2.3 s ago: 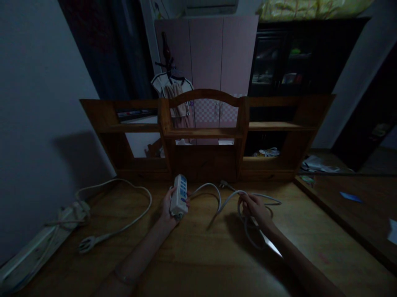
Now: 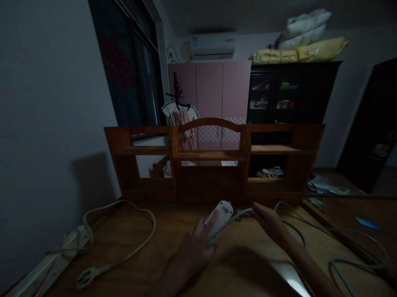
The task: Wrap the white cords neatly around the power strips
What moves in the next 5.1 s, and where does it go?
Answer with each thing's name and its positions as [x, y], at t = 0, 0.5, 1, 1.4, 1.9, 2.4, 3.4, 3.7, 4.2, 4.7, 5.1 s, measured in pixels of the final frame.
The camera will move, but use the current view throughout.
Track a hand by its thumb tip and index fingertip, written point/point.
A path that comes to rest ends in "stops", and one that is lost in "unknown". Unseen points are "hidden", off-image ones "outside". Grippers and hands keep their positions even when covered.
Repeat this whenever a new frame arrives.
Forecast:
white power strip with blue sockets and cord: [215, 224] [235, 244] [229, 236] [228, 239] [229, 243] [233, 249] [213, 240] [226, 259] [239, 269] [222, 233] [213, 221]
left hand: [215, 243]/[214, 215] [226, 266]/[228, 230] [224, 257]/[228, 226] [219, 259]/[227, 228] [222, 263]/[228, 230] [230, 269]/[229, 230] [215, 253]/[225, 225] [223, 277]/[242, 247] [229, 287]/[243, 260] [223, 249]/[216, 217] [216, 234]/[206, 206]
right hand: [249, 214]/[251, 218] [255, 210]/[254, 212] [253, 210]/[252, 213] [248, 216]/[247, 220] [246, 217]/[245, 220] [240, 218]/[238, 224] [234, 247]/[235, 246] [247, 261]/[249, 254] [247, 242]/[242, 238] [235, 228]/[236, 234] [234, 222]/[230, 222]

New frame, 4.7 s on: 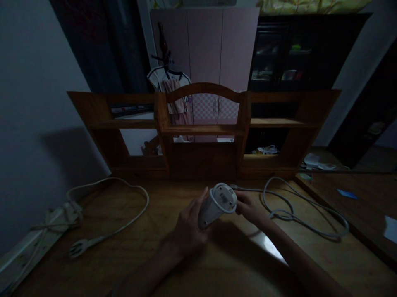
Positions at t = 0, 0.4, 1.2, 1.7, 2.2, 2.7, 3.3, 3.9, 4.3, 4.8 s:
white power strip with blue sockets and cord: [215, 206] [206, 196] [203, 195] [205, 196] [202, 195] [202, 196] [201, 193] [195, 203] [204, 215] [217, 222]
left hand: [215, 221]/[208, 192] [208, 207]/[198, 181] [202, 206]/[197, 181] [200, 207]/[194, 180] [204, 206]/[191, 180] [205, 208]/[195, 179] [198, 205]/[194, 178] [194, 208]/[208, 185] [207, 218]/[226, 205] [216, 229]/[221, 210]
right hand: [228, 201]/[228, 207] [227, 196]/[223, 196] [219, 209]/[214, 204] [221, 211]/[213, 201] [221, 212]/[212, 201] [224, 203]/[219, 193] [221, 209]/[222, 212] [222, 218]/[220, 219] [228, 222]/[232, 211] [235, 206]/[233, 205]

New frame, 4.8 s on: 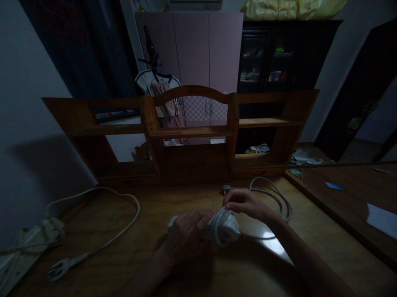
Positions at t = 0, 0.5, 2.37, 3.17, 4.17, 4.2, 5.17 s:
white power strip with blue sockets and cord: [210, 226] [187, 210] [181, 207] [198, 204] [218, 248] [218, 248] [192, 197]
left hand: [209, 233]/[213, 213] [196, 207]/[182, 186] unknown
right hand: [226, 208]/[225, 207] [216, 207]/[217, 209] [216, 206]/[215, 206] [214, 221]/[214, 223] [216, 213]/[230, 225] [215, 213]/[229, 225] [217, 216]/[221, 218]

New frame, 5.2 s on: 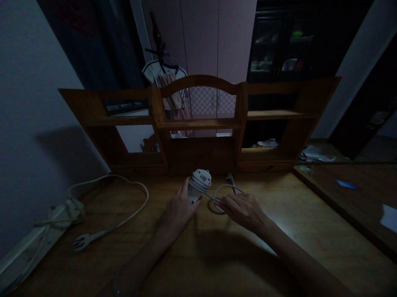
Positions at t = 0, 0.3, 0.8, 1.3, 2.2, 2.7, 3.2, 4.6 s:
white power strip with blue sockets and cord: [197, 186] [201, 205] [218, 226] [214, 203] [189, 192] [185, 180] [195, 185] [229, 252]
left hand: [199, 197]/[191, 178] [206, 212]/[210, 188] [217, 225]/[226, 207] [214, 214]/[205, 189] [198, 189]/[189, 181] [194, 186]/[181, 176] [199, 194]/[189, 179] [219, 248]/[221, 247]
right hand: [221, 206]/[225, 208] [216, 213]/[220, 209] [225, 211]/[234, 204] [224, 192]/[218, 192] [221, 198]/[217, 196] [222, 196]/[219, 195] [218, 209]/[218, 207] [220, 205]/[231, 207]

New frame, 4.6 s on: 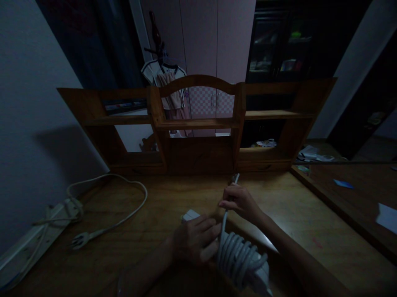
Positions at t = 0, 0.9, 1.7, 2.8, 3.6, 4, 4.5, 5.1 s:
white power strip with blue sockets and cord: [226, 249] [187, 196] [189, 199] [190, 200] [195, 207] stops
left hand: [216, 245]/[218, 244] [188, 185]/[193, 192] [198, 192]/[198, 195] [194, 195]/[202, 190] [195, 205]/[210, 201] [197, 205]/[206, 207] [199, 206]/[206, 207] [201, 206]/[207, 208]
right hand: [218, 203]/[228, 205] [216, 200]/[222, 203] [220, 197]/[225, 200] [221, 200]/[227, 204] [227, 193]/[224, 182] [210, 213]/[216, 178] [215, 200]/[216, 181] [216, 199]/[214, 185]

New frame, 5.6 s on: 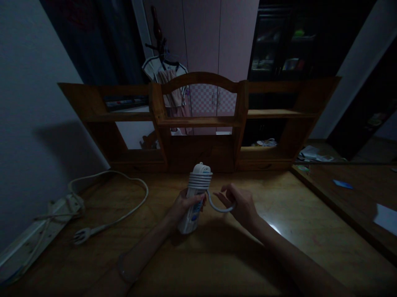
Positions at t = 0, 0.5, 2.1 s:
white power strip with blue sockets and cord: [195, 198] [191, 179] [220, 228]
left hand: [204, 198]/[207, 198] [197, 189]/[192, 183] [212, 226]/[223, 217]
right hand: [220, 195]/[222, 188] [213, 207]/[217, 210] [221, 197]/[232, 210]

